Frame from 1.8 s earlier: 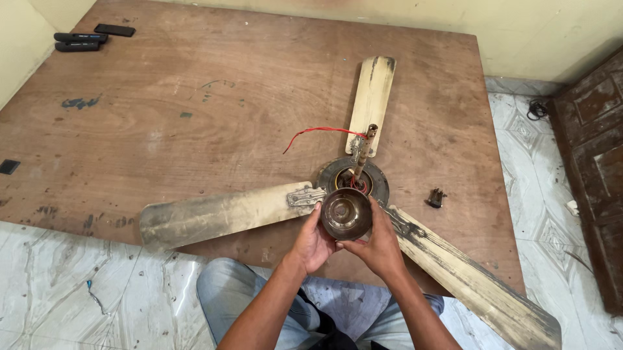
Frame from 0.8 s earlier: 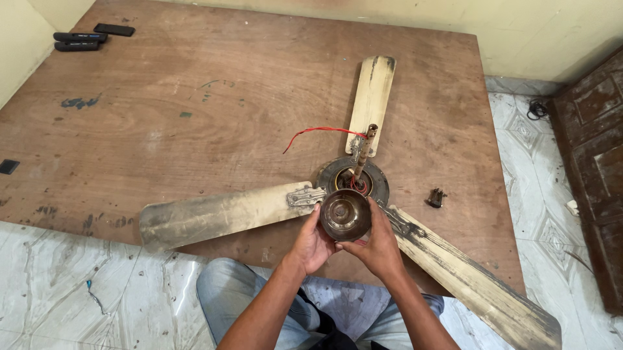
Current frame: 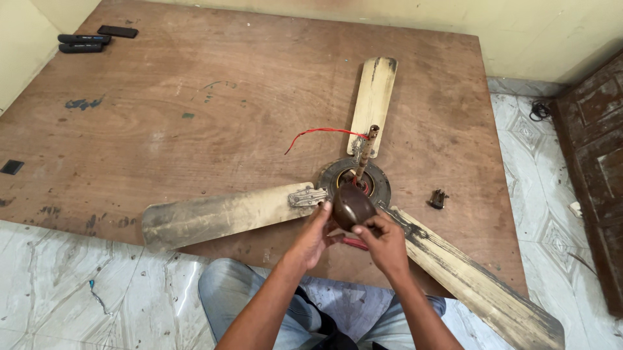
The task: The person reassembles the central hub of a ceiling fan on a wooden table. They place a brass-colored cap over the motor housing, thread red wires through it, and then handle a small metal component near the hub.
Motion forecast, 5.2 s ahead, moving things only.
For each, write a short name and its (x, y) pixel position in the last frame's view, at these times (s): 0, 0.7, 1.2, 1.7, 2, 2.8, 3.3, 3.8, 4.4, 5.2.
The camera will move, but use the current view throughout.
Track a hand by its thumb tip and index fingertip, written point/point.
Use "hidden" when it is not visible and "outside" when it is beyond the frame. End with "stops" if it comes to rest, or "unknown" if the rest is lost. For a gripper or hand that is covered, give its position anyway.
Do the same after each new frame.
brass and brown fan cap: (353, 208) (346, 206) (355, 213) (346, 211) (349, 216) (344, 222) (366, 215) (401, 187) (447, 122) (379, 140)
red wires: (325, 129) (325, 129) (325, 129) (325, 129) (325, 129) (325, 129) (325, 129) (332, 120) (406, 133) (419, 123)
left hand: (326, 202)/(339, 204) (320, 201)/(347, 207) (334, 214)/(332, 201) (343, 221)/(341, 204) (325, 215)/(347, 208) (345, 228)/(338, 200) (308, 160)/(312, 157) (324, 109)/(334, 104) (396, 142)/(393, 146) (381, 148)/(385, 133)
right hand: (354, 230)/(363, 228) (348, 229)/(373, 195) (351, 233)/(374, 195) (350, 228)/(365, 198) (348, 233)/(366, 197) (349, 249)/(358, 197) (356, 231)/(386, 193) (418, 189)/(406, 179) (444, 134)/(465, 105) (380, 159)/(394, 116)

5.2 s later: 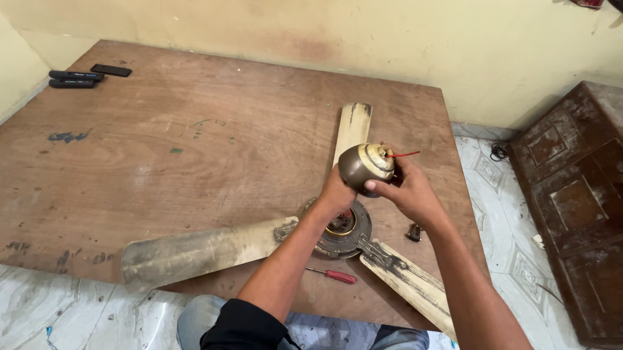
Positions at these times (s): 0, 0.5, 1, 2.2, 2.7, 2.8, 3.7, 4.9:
brass and brown fan cap: (367, 168) (350, 171) (350, 171) (354, 177) (353, 172) (352, 171) (350, 172) (348, 174)
red wires: (401, 155) (390, 154) (386, 152) (390, 145) (396, 148) (396, 151) (354, 194) (384, 151)
left hand: (367, 176)/(371, 163) (362, 164)/(362, 153) (341, 167)/(341, 155) (356, 202)/(351, 154) (356, 198)/(350, 152) (359, 196)/(345, 149) (364, 194)/(323, 150) (353, 192)/(353, 186)
right hand: (368, 186)/(380, 148) (362, 177)/(374, 144) (370, 158)/(368, 153) (379, 154)/(373, 155) (389, 155)/(379, 158) (390, 159)/(381, 162) (347, 185)/(360, 148) (343, 180)/(358, 153)

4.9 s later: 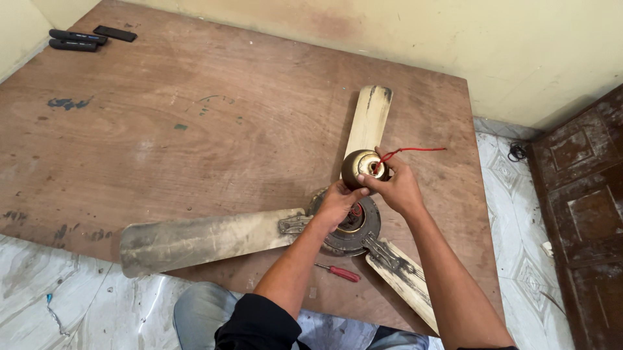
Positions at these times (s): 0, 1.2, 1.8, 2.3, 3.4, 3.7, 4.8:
brass and brown fan cap: (364, 170) (363, 178) (363, 179) (367, 182) (362, 184) (362, 185) (351, 194)
three-blade ceiling fan: (349, 222) (349, 222) (349, 222) (349, 222) (351, 217) (351, 214) (347, 203)
red wires: (407, 150) (407, 189) (406, 152) (344, 151) (332, 135) (331, 131) (324, 124)
left hand: (368, 190)/(367, 183) (378, 199)/(354, 157) (376, 200)/(350, 159) (376, 204)/(355, 166) (369, 207)/(349, 170) (369, 206)/(348, 172) (357, 214)/(338, 184)
right hand: (360, 178)/(378, 149) (366, 175)/(372, 161) (363, 165)/(374, 163) (366, 161)/(373, 161) (368, 153)/(372, 157) (365, 148)/(373, 153) (355, 139)/(368, 147)

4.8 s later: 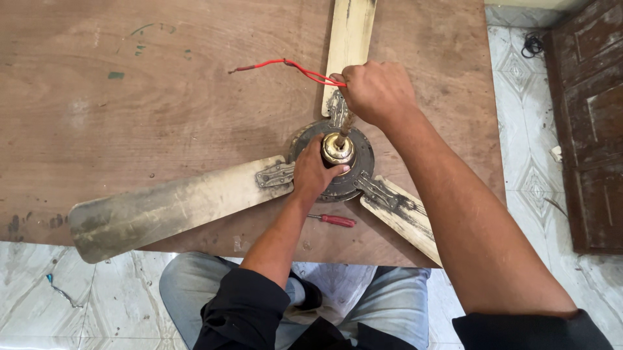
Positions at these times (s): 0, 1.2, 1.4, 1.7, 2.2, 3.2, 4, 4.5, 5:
brass and brown fan cap: (337, 151) (339, 149) (340, 149) (339, 150) (340, 152) (353, 160) (356, 159) (358, 160) (348, 154)
three-blade ceiling fan: (333, 163) (334, 163) (334, 163) (333, 163) (335, 165) (341, 171) (346, 166) (348, 167) (341, 166)
red wires: (290, 64) (284, 62) (286, 62) (284, 61) (287, 70) (323, 110) (322, 141) (327, 145) (325, 163)
left hand: (347, 169)/(321, 135) (349, 166)/(331, 131) (350, 167)/(331, 131) (350, 172)/(330, 131) (347, 175)/(334, 130) (375, 112)/(370, 104) (380, 95)/(373, 115) (382, 96)/(375, 117) (353, 152)/(337, 128)
right hand: (334, 81)/(352, 89) (332, 79)/(351, 88) (332, 78)/(352, 89) (333, 80)/(352, 88) (338, 88)/(351, 90) (333, 121)/(360, 91) (342, 168)/(354, 136) (342, 169)/(356, 133) (343, 175)/(356, 134)

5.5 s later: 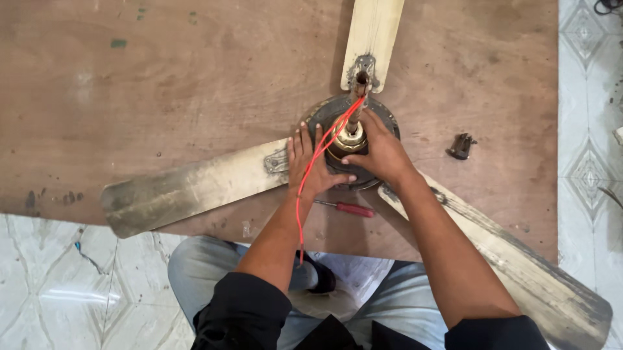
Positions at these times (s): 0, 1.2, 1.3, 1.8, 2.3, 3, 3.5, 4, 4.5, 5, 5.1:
red wires: (313, 160) (313, 160) (313, 160) (313, 160) (313, 160) (313, 160) (321, 134) (353, 133) (350, 149) stops
left hand: (354, 182)/(315, 125) (350, 176)/(318, 123) (353, 178)/(317, 125) (354, 176)/(317, 126) (352, 175)/(318, 125) (352, 178)/(317, 126) (401, 98)/(378, 104) (400, 92)/(388, 93) (342, 172)/(315, 114) stops
right hand: (346, 163)/(361, 110) (341, 166)/(354, 111) (335, 165)/(349, 109) (339, 160)/(354, 113) (334, 158)/(357, 110) (332, 156)/(358, 111) (333, 146)/(352, 107) (345, 126)/(356, 119) (332, 157)/(358, 108) (329, 153)/(354, 111) (328, 150)/(356, 109)

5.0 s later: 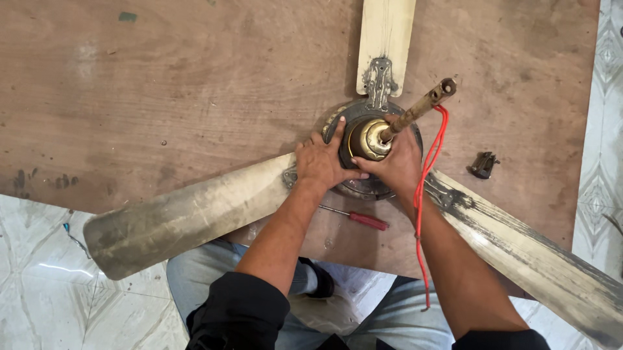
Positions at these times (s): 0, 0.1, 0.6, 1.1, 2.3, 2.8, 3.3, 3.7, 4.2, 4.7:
right hand: (353, 161)/(386, 119) (352, 158)/(388, 117) (367, 172)/(382, 105) (357, 164)/(381, 115) (360, 166)/(382, 119) (358, 165)/(389, 119) (360, 177)/(393, 114) (367, 171)/(388, 117) (365, 171)/(389, 118) (362, 172)/(391, 118)

